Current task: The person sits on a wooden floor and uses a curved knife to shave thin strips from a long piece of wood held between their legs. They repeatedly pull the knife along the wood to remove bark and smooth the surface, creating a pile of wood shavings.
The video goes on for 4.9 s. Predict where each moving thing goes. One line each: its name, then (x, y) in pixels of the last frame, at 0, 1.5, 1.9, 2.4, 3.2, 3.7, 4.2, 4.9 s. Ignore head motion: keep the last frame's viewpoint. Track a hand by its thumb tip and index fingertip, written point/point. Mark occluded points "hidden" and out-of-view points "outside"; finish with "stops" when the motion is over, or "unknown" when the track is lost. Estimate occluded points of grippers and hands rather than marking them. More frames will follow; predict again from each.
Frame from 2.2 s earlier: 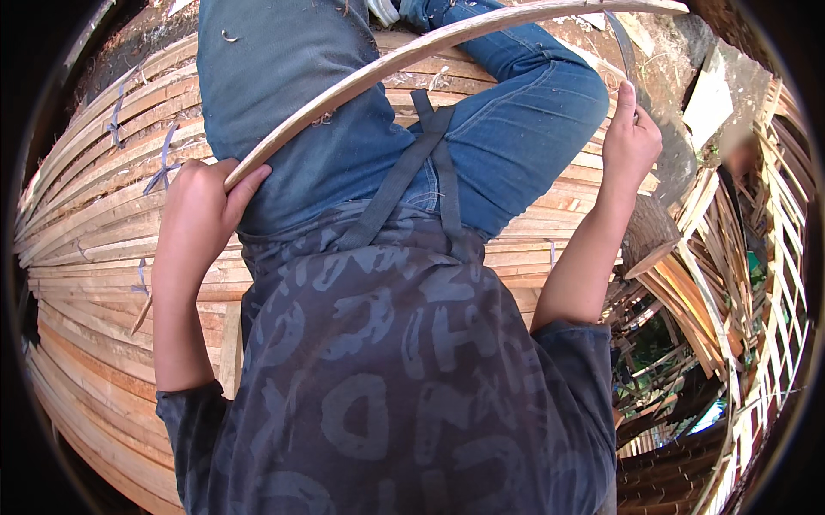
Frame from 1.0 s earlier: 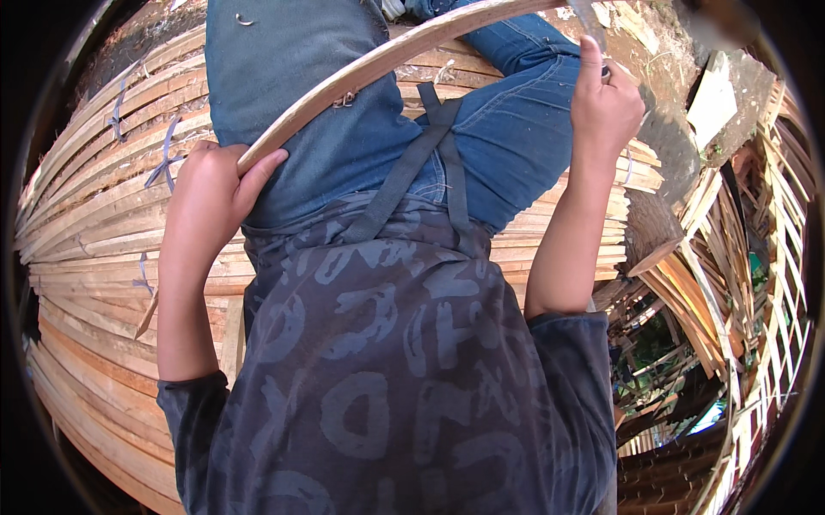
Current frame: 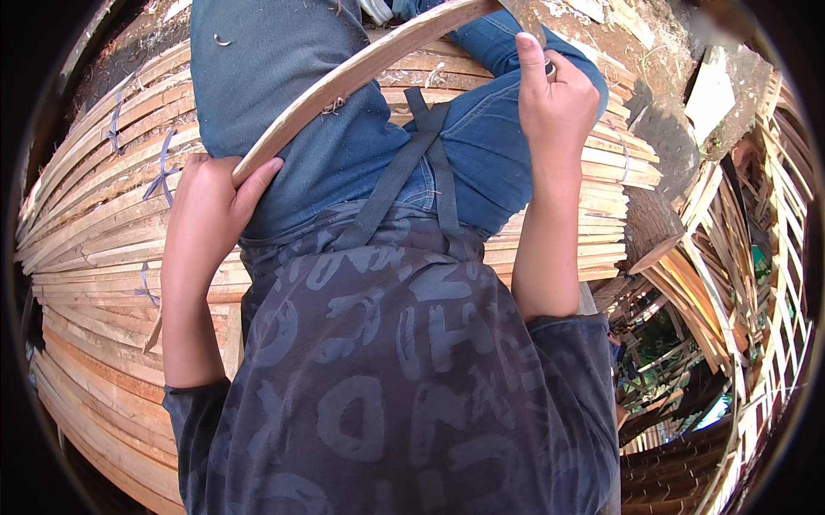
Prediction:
long wooden slat: (351, 75) (342, 73) (353, 75) (349, 74) (343, 69) (355, 82) (327, 64) (337, 55)
curved knife: (528, 22) (505, 20) (544, 14) (577, 9) (540, 12) (438, 50) (501, 47) (443, 52)
left hand: (269, 165)/(237, 183) (267, 164)/(243, 174) (276, 162)/(243, 180) (274, 162)/(244, 175) (270, 166)/(235, 183) (281, 161)/(239, 184) (257, 181)/(223, 186) (274, 158)/(231, 161)
right hand: (502, 40)/(532, 82) (487, 28)/(529, 54) (521, 33)/(551, 65) (577, 25)/(585, 58) (520, 27)/(547, 58) (427, 79)/(451, 96) (476, 104)/(486, 126) (456, 84)/(491, 96)

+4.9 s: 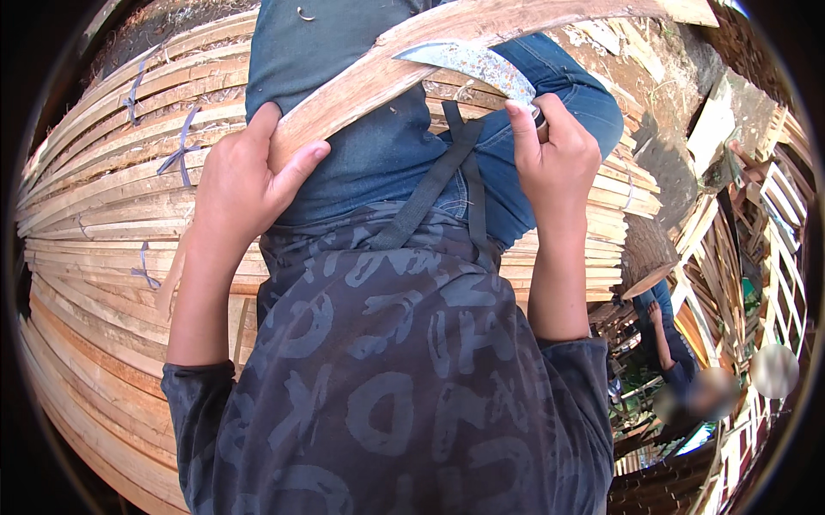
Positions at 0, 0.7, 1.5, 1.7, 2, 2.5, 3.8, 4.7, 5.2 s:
long wooden slat: (402, 57) (401, 53) (414, 48) (404, 53) (398, 54) (386, 54) (408, 44) (419, 42) (420, 54)
curved knife: (496, 72) (678, 129) (657, 86) (656, 112) (500, 48) (690, 125) (583, 35) (555, 46) (557, 73)
left hand: (326, 144)/(274, 141) (319, 139)/(272, 139) (332, 129)/(273, 146) (332, 123)/(266, 147) (337, 123)/(272, 148) (323, 136)/(269, 150) (319, 100)/(279, 142) (325, 89)/(280, 133) (314, 88)/(272, 132)
right hand: (506, 103)/(532, 118) (663, 141)/(651, 155) (636, 103)/(626, 135) (642, 121)/(630, 143) (496, 79)/(543, 110) (676, 135)/(651, 159) (587, 56)/(607, 87) (544, 71)/(583, 102) (552, 93)/(571, 109)

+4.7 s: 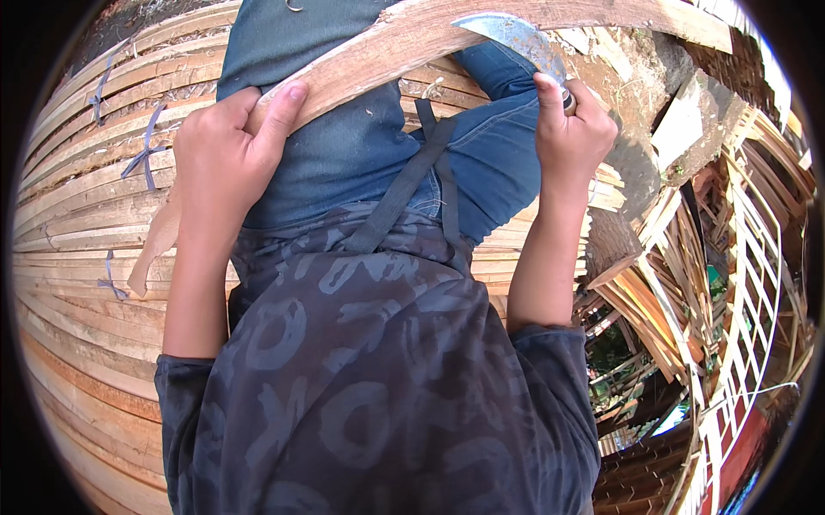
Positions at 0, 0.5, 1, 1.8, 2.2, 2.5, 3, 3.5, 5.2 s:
long wooden slat: (400, 41) (399, 53) (406, 34) (392, 33) (395, 33) (393, 17) (399, 24) (392, 25) (390, 27)
curved knife: (535, 49) (536, 76) (558, 48) (526, 57) (597, 67) (606, 57) (609, 52) (613, 74) (682, 129)
left hand: (301, 88)/(252, 134) (289, 86)/(243, 133) (271, 93)/(227, 141) (268, 82)/(223, 132) (272, 77)/(224, 123) (265, 68)/(225, 122) (278, 74)/(229, 121) (263, 77)/(224, 118) (258, 73)/(220, 122)
right hand: (524, 74)/(558, 104) (531, 97)/(546, 111) (558, 65)/(574, 107) (547, 79)/(555, 111) (592, 83)/(584, 104) (596, 72)/(565, 105) (610, 74)/(611, 99) (600, 105)/(574, 105) (639, 117)/(620, 122)

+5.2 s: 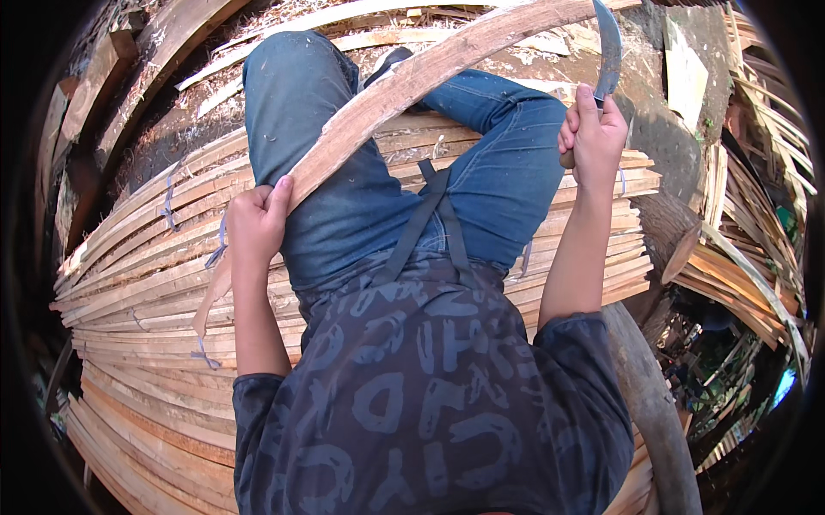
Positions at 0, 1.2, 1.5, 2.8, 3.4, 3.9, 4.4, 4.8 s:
long wooden slat: (361, 118) (353, 117) (354, 124) (328, 129) (339, 142) (344, 138) stops
curved knife: (608, 71) (534, 61) (643, 84) (598, 104) (473, 103) (476, 99) (417, 119) (399, 126)
left hand: (284, 179)/(270, 216) (285, 181)/(270, 216) (285, 181)/(269, 217) (260, 193)/(255, 227) (282, 201)/(268, 234) (289, 183)/(264, 228) (297, 178)/(266, 230) (305, 174)/(273, 227)
right hand: (564, 88)/(557, 103) (521, 98)/(523, 107) (602, 85)/(599, 98) (567, 125)/(580, 121) (469, 153)/(479, 123) (470, 145)/(481, 116) (431, 153)/(437, 136) (410, 161)/(428, 166)

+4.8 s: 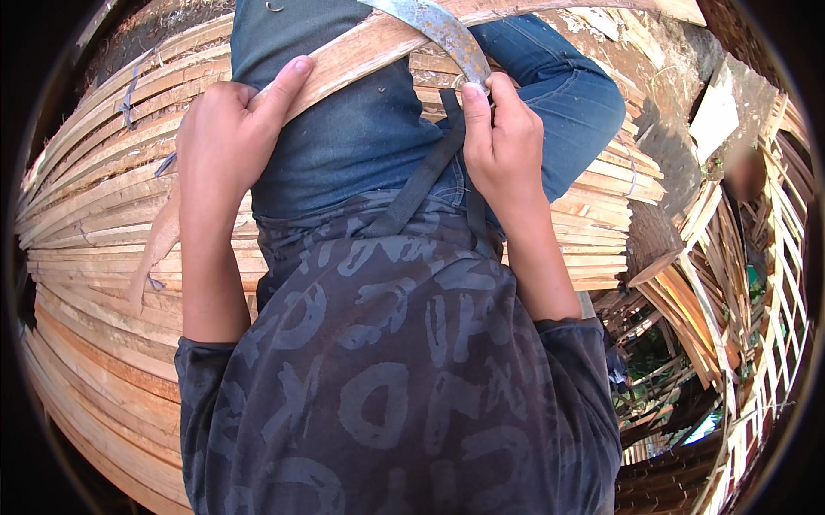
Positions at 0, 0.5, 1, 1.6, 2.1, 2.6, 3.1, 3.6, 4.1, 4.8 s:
long wooden slat: (380, 41) (376, 40) (381, 39) (367, 45) (336, 47) (341, 54) (350, 56) (336, 53) (339, 46) (340, 36)
curved knife: (458, 42) (470, 33) (510, 25) (605, 103) (441, 20) (459, 16) (499, 11) (482, 16) (495, 11) (574, 4)
left hand: (308, 69)/(245, 135) (314, 70)/(253, 129) (324, 70)/(262, 129) (305, 120)/(253, 149) (287, 136)/(253, 170) (297, 127)/(254, 166) (312, 125)/(266, 166) (290, 117)/(250, 158) (298, 110)/(256, 163) (311, 93)/(274, 157)
right hand: (458, 90)/(476, 103) (464, 57)/(497, 92) (499, 40)/(533, 71) (597, 117)/(580, 146) (436, 55)/(488, 82) (453, 41)/(516, 60) (492, 33)/(550, 59) (467, 42)/(522, 73) (468, 22)/(514, 46) (578, 13)/(592, 41)

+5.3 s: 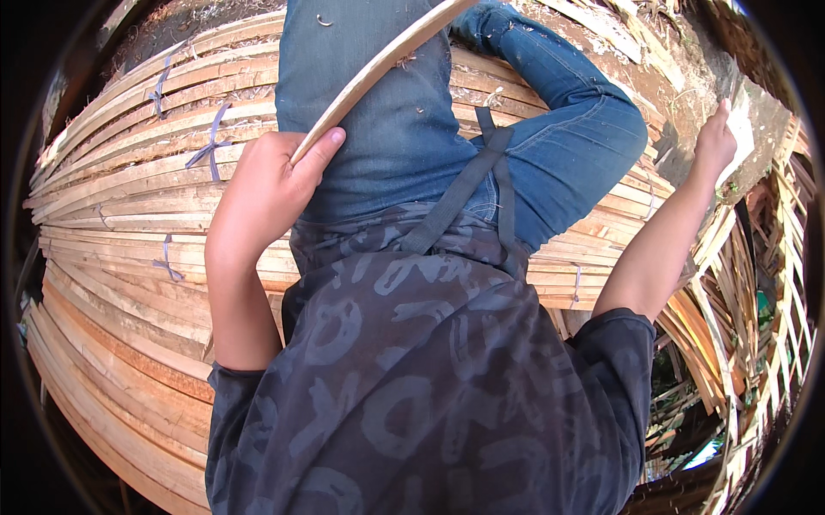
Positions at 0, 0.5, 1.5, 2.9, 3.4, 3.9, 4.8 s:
long wooden slat: (384, 62) (388, 34) (458, 73) outside outside (518, 6) (512, 1)
curved knife: (735, 90) (600, 101) (720, 76) (679, 32) outside (659, 52) outside
left hand: (341, 130)/(303, 176) (334, 105)/(304, 146) (384, 154)/(351, 157) (439, 86)/(423, 94) (449, 86)/(424, 95) (448, 86)/(413, 98) (446, 84)/(413, 86)
right hand: (715, 98)/(702, 125) (597, 116)/(579, 146) (708, 92)/(686, 130) (677, 44)/(672, 83) outside/(688, 34) (652, 66)/(647, 108) outside/(659, 24)

